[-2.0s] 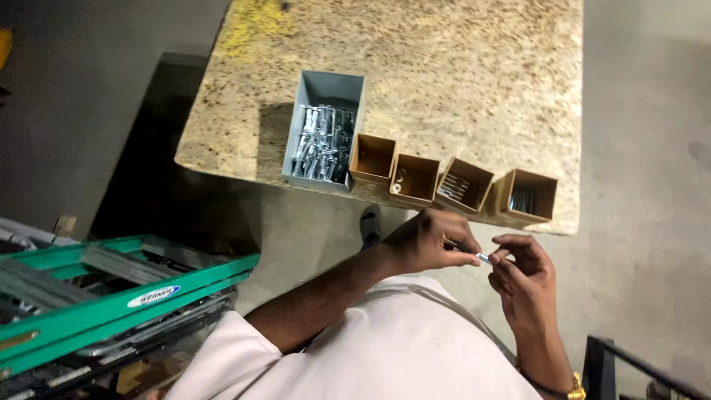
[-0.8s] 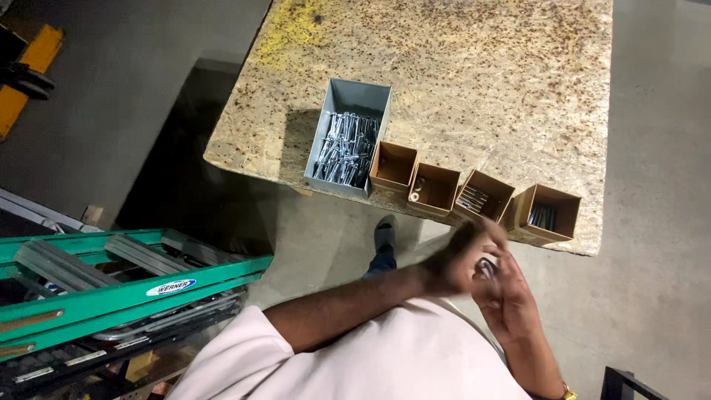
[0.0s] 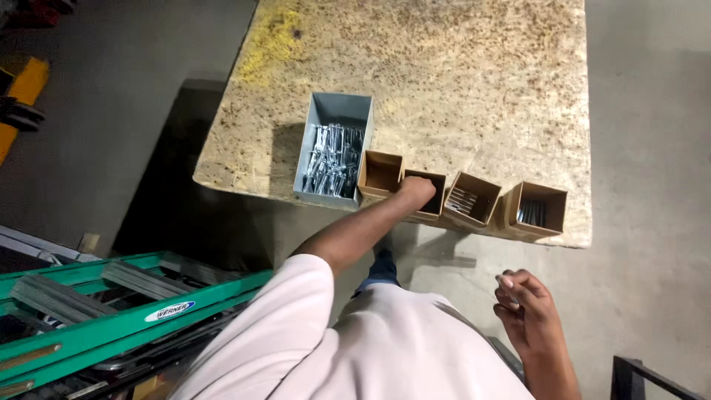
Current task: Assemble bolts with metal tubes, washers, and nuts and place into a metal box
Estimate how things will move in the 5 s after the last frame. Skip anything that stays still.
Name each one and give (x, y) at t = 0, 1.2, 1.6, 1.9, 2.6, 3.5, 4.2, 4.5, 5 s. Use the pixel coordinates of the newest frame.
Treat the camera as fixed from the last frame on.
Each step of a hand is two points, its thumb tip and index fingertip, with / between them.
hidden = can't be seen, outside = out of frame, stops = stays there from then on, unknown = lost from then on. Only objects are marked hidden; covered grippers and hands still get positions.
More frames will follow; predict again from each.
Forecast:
steel bolt with metal sleeve: (505, 282) (490, 251) (479, 246) (479, 254) (491, 268) (500, 268) (472, 275) (448, 291) (400, 321)
small metal washer: hidden hidden (473, 244) (477, 248) (486, 258) (498, 262) (464, 272) (440, 290) (401, 326)
small hex nut: hidden hidden hidden hidden hidden hidden (457, 271) (430, 294) (381, 331)
left hand: (416, 198)/(422, 201) (472, 214)/(473, 212) (464, 251)/(466, 242) (463, 247)/(468, 245) (390, 165)/(397, 170) (385, 175)/(380, 176) (457, 282)/(459, 266) (434, 305)/(431, 291) (384, 348)/(375, 330)
right hand: (503, 281)/(513, 290) (496, 248)/(497, 258) (486, 244)/(488, 242) (486, 249)/(483, 252) (491, 260)/(488, 255) (502, 265)/(499, 260) (469, 281)/(470, 274) (443, 295)/(447, 291) (409, 319)/(414, 311)

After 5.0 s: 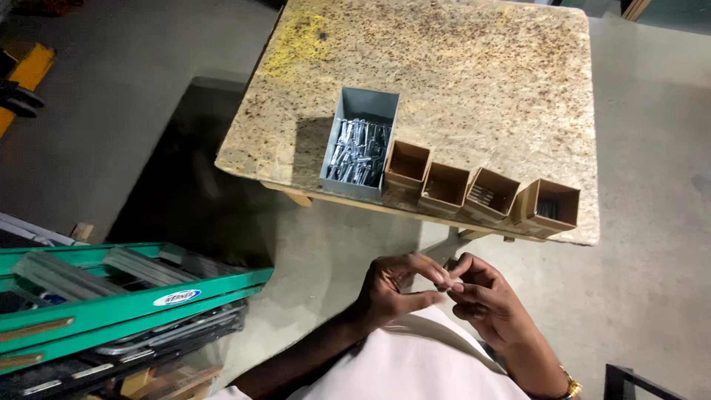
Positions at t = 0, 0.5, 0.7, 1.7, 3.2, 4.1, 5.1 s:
steel bolt with metal sleeve: (451, 284) (400, 340) (391, 364) outside (368, 376) (402, 275) (344, 161)
small metal washer: (441, 298) (401, 333) (393, 355) outside (361, 371) (381, 267) hidden
small hex nut: (443, 286) (385, 348) (377, 373) outside (353, 376) (376, 268) hidden
left hand: (445, 302)/(439, 284) (382, 365)/(384, 345) (373, 375)/(373, 373) outside (354, 384)/(343, 382) (374, 272)/(376, 272) (343, 160)/(342, 162)
right hand: (452, 288)/(456, 281) (407, 335)/(420, 335) (398, 361)/(410, 360) outside (374, 356)/(376, 384) (411, 285)/(411, 289) (494, 227)/(486, 237)

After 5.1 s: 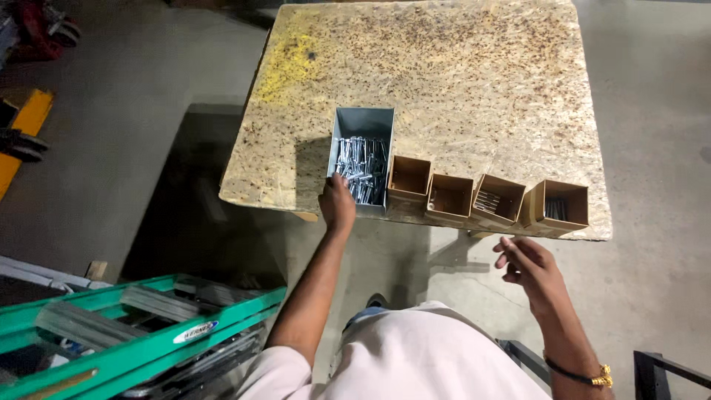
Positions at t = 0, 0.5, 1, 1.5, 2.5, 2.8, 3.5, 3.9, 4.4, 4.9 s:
steel bolt: hidden hidden hidden hidden (603, 225) (580, 277) (597, 271) (572, 248) (528, 248) (519, 245)
slotted metal tube: hidden hidden hidden hidden hidden hidden (532, 189) (543, 230) (513, 226) (506, 225)
left hand: (343, 181)/(342, 182) (370, 206)/(369, 205) (394, 240)/(391, 240) (404, 248)/(402, 247) (497, 208)/(498, 207) (500, 204)/(499, 205) (530, 183)/(530, 169) (527, 226)/(521, 209) (497, 222)/(493, 210) (490, 219)/(485, 210)
right hand: (503, 239)/(496, 248) (574, 221)/(570, 217) (546, 199)/(548, 203) (535, 196)/(539, 199) (618, 221)/(618, 224) (586, 272)/(566, 262) (602, 273)/(589, 260) (576, 251)/(566, 236) (536, 250)/(530, 240) (529, 248)/(521, 245)

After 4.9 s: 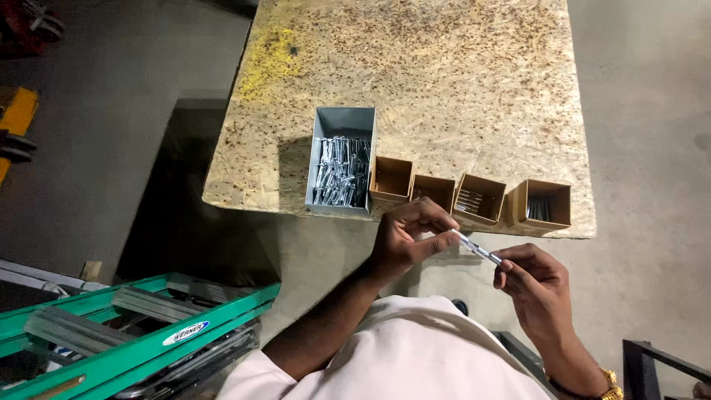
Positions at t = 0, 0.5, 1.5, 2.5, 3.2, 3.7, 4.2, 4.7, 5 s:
steel bolt: (492, 258) (487, 263) (480, 238) (461, 230) (467, 229) (480, 235) (485, 252) (500, 249) (508, 255)
slotted metal tube: (472, 246) (476, 242) (480, 238) (461, 231) hidden hidden (485, 256) hidden hidden
small metal washer: hidden hidden hidden hidden hidden (479, 231) (482, 238) (498, 247) (505, 252)
small cardboard box of washers: (432, 192) (432, 192) (435, 212) (436, 207) (437, 199) stops
left hand: (456, 239)/(452, 229) (486, 274)/(484, 256) (428, 234)/(426, 236) (442, 208)/(440, 218) (446, 194)/(449, 192) (481, 233)/(477, 228) (481, 262)/(482, 246) (406, 196)/(401, 176) (396, 215)/(396, 209)
right hand: (501, 262)/(495, 258) (493, 257)/(486, 258) (449, 236)/(461, 235) (445, 221)/(452, 235) (465, 226)/(457, 237) (486, 240)/(474, 228) (495, 237)/(474, 230) (504, 244)/(493, 237) (511, 247)/(499, 241)

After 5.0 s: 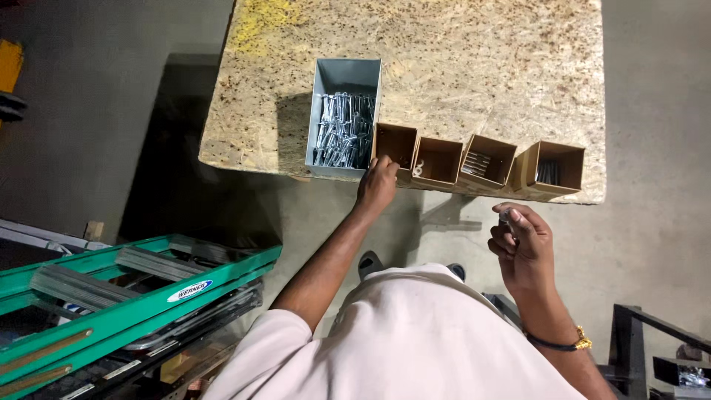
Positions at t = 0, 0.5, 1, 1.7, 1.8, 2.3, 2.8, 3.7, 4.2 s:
steel bolt: (507, 220) (506, 227) (514, 232) (498, 223) (487, 224) (445, 242) (429, 256) (399, 264) (386, 265)
small metal washer: (504, 217) hidden hidden hidden hidden (440, 241) (424, 251) (399, 259) (390, 261)
small hex nut: hidden hidden hidden hidden hidden (429, 246) (414, 256) (386, 263) (371, 269)
left hand: (394, 178)/(395, 172) (405, 141)/(405, 145) (400, 145)/(403, 144) (431, 154)/(434, 150) (449, 195)/(449, 185) (432, 256)/(424, 247) (416, 265)/(409, 257) (385, 272)/(384, 256) (369, 274)/(370, 265)
right hand: (511, 212)/(498, 205) (507, 218)/(494, 216) (514, 228)/(505, 224) (500, 223)/(488, 218) (486, 225)/(474, 221) (444, 242)/(435, 243) (431, 253)/(429, 246) (406, 260)/(417, 264) (394, 262)/(406, 263)

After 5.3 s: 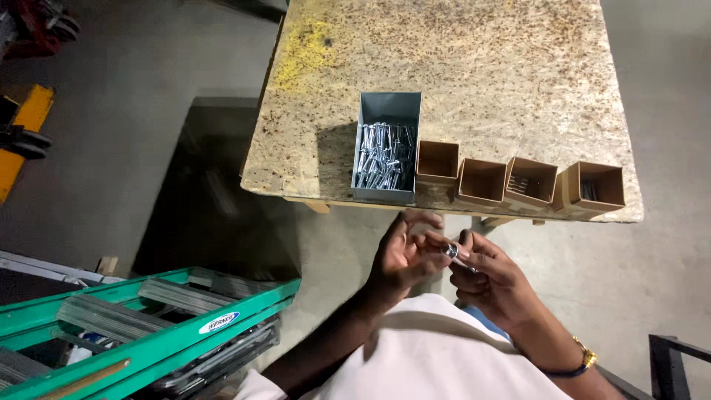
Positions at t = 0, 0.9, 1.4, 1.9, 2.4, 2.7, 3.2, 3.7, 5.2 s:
steel bolt: (460, 258) (487, 250) (508, 240) (506, 237) (444, 191) (380, 154) hidden hidden hidden
slotted metal tube: (465, 263) (489, 255) (508, 244) (505, 241) (445, 194) hidden hidden hidden hidden
small metal washer: (453, 251) (478, 242) (496, 236) (492, 222) hidden hidden hidden hidden hidden
small hex nut: (450, 249) (478, 239) (501, 233) (493, 217) hidden hidden hidden hidden hidden
left hand: (446, 264)/(436, 226) (482, 251)/(464, 223) (504, 238)/(473, 220) (491, 218)/(459, 211) (444, 171)/(439, 172) (379, 153)/(379, 154) (414, 183)/(412, 182) (450, 230)/(450, 229) (455, 237)/(455, 238)
right hand: (459, 255)/(473, 263) (483, 246)/(491, 252) (503, 227)/(502, 242) (506, 234)/(490, 241) (499, 224)/(494, 210) (566, 212)/(563, 210) (603, 194)/(602, 177) (574, 189)/(574, 187) (575, 184)/(567, 175)

